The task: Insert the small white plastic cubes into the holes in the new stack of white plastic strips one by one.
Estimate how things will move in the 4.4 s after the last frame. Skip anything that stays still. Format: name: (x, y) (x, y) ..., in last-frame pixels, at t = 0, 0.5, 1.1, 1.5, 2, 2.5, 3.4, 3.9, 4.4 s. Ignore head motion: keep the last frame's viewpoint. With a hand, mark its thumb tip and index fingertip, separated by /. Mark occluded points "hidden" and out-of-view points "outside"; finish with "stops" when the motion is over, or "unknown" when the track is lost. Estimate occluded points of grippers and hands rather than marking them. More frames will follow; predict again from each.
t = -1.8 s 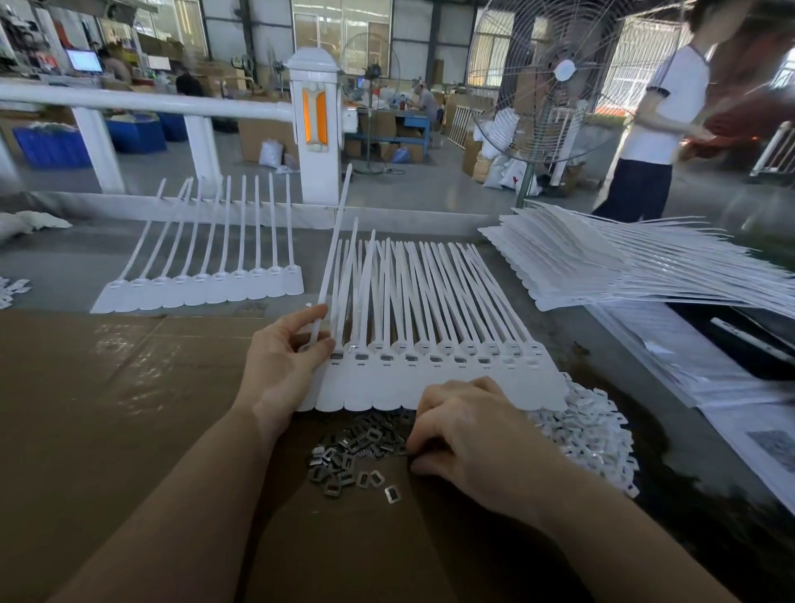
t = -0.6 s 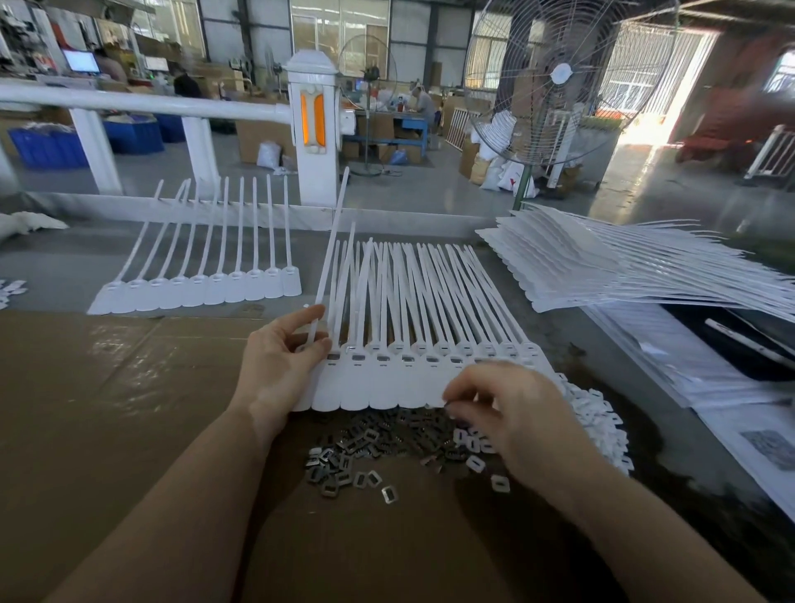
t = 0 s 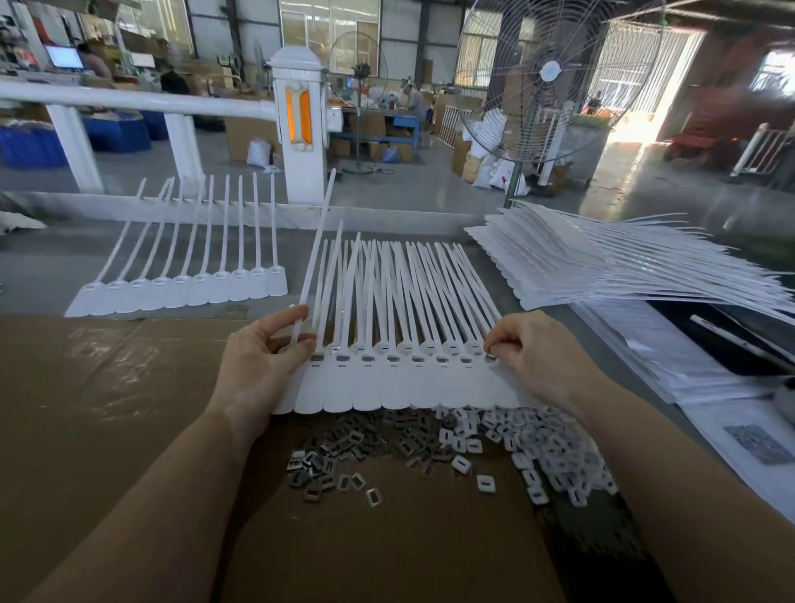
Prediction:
small metal clip: hidden hidden hidden hidden (431, 441) (506, 349) (508, 353) (513, 356) (519, 353)
right hand: (494, 339)/(483, 347) (496, 338)/(482, 338) (425, 433)/(419, 428) (417, 437)/(410, 427) (422, 441)/(426, 444) (506, 347)/(495, 344) (511, 352)/(504, 350) (518, 353)/(511, 353) (526, 353)/(517, 351)

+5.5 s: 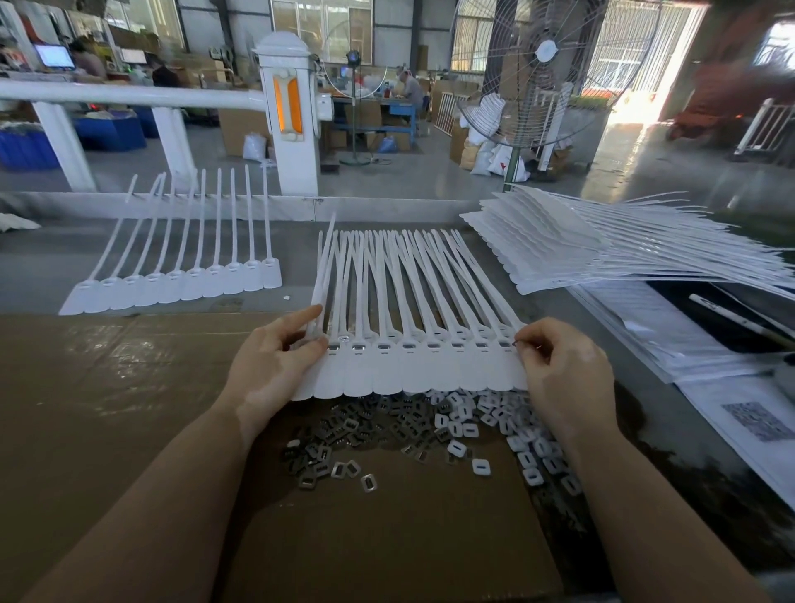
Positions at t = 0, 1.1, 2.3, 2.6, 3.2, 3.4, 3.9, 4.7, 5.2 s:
right hand: (524, 341)/(515, 339) (534, 327)/(521, 327) (538, 327)/(521, 332) (542, 324)/(524, 321) (559, 346)/(520, 334) (559, 344)/(521, 334) (559, 350)/(521, 336) (424, 397)/(421, 392) (417, 401)/(422, 396)

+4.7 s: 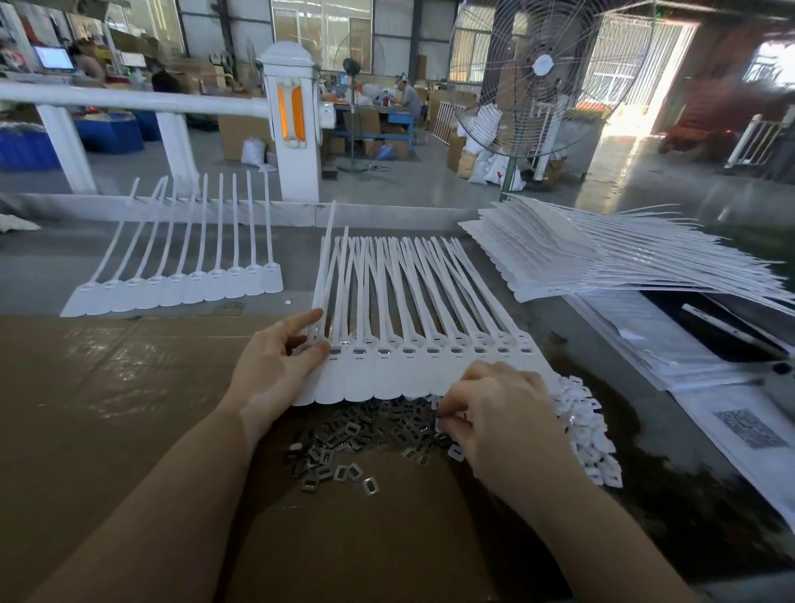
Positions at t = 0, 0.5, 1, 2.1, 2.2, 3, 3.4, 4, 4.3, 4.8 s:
left hand: (331, 339)/(323, 305) (330, 340)/(324, 306) (331, 338)/(327, 306) (367, 357)/(378, 343) (369, 360)/(378, 348) (377, 365)/(380, 359) (380, 365)/(381, 357) (380, 365)/(380, 356) (379, 363)/(382, 354) (354, 342)/(358, 345)
right hand: (425, 402)/(423, 397) (419, 406)/(423, 401) (393, 335)/(384, 331) (392, 354)/(382, 340) (392, 355)/(382, 340) (385, 361)/(378, 346) stops

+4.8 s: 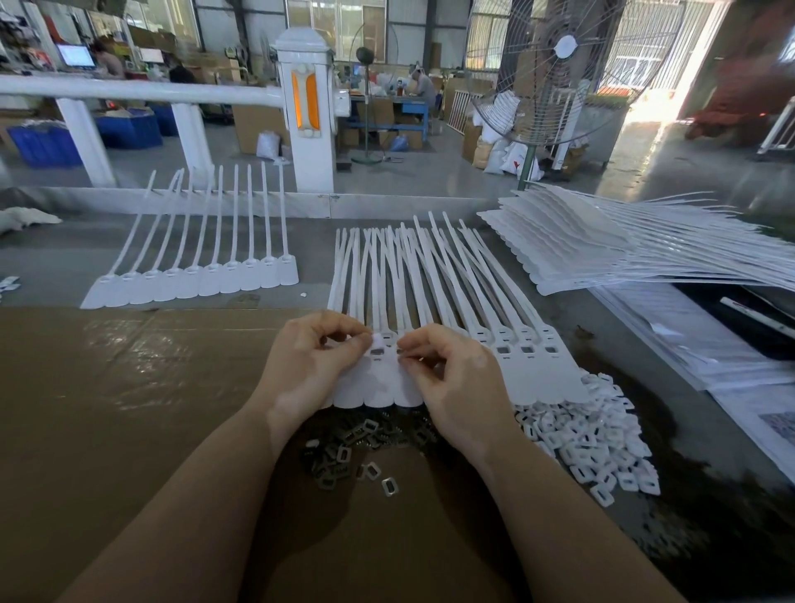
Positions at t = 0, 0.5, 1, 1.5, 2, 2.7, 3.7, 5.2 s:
left hand: (372, 336)/(377, 338) (327, 338)/(330, 339) (318, 348)/(320, 349) (325, 345)/(322, 344) (323, 346)/(324, 332) (322, 342)/(325, 329) (324, 339)/(323, 322) (442, 364)/(452, 366)
right hand: (405, 356)/(394, 343) (401, 365)/(392, 350) (361, 414)/(373, 366) (360, 407)/(374, 370) (361, 403)/(373, 372) (362, 398)/(374, 371) (444, 323)/(437, 337) (461, 315)/(454, 333)

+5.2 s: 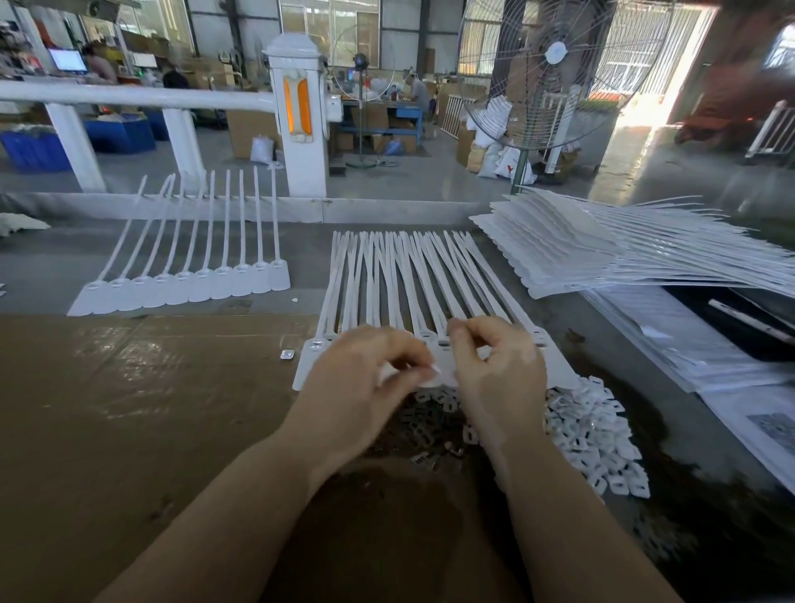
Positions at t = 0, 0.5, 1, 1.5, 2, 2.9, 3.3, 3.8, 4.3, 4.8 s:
small white plastic insert: (434, 369) (332, 335) (330, 341) (332, 340) (335, 340) (334, 343) (333, 348) hidden hidden hidden
left hand: (433, 369)/(442, 371) (334, 326)/(340, 331) (326, 322)/(334, 325) (324, 316)/(328, 320) (327, 324)/(337, 325) (325, 334)/(335, 333) (322, 339)/(336, 336) (325, 337)/(335, 338) (327, 338)/(335, 341) (335, 331)/(345, 325)
right hand: (452, 320)/(445, 338) (416, 352)/(419, 363) (412, 354)/(415, 359) (412, 356)/(413, 360) (413, 356)/(413, 361) (414, 357)/(415, 362) (414, 357)/(415, 362) (412, 356)/(413, 360) (414, 356)/(415, 359) (442, 345)/(431, 348)

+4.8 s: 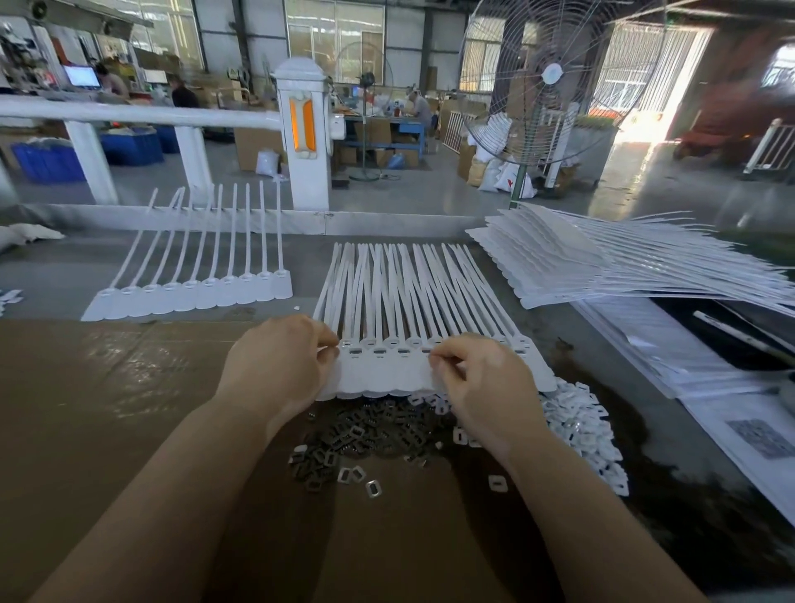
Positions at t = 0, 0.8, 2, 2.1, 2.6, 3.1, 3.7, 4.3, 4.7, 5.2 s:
small white plastic insert: hidden hidden hidden hidden hidden hidden hidden (433, 369) (382, 347) (386, 351)
left hand: (332, 337)/(343, 331) (478, 416)/(475, 405) (353, 332)/(346, 344) (353, 334)/(343, 346) (357, 342)/(353, 347) (361, 345)/(354, 344) (494, 445)/(505, 442) (439, 366)/(447, 361) (377, 334)/(385, 334) (378, 337)/(389, 341)
right hand: (433, 351)/(424, 354) (467, 360)/(464, 365) (464, 366)/(462, 374) (463, 366)/(463, 374) (463, 367)/(462, 376) (464, 365)/(462, 369) (470, 356)/(468, 362) (471, 356)/(468, 359) (468, 359)/(466, 363) (466, 363)/(463, 367)

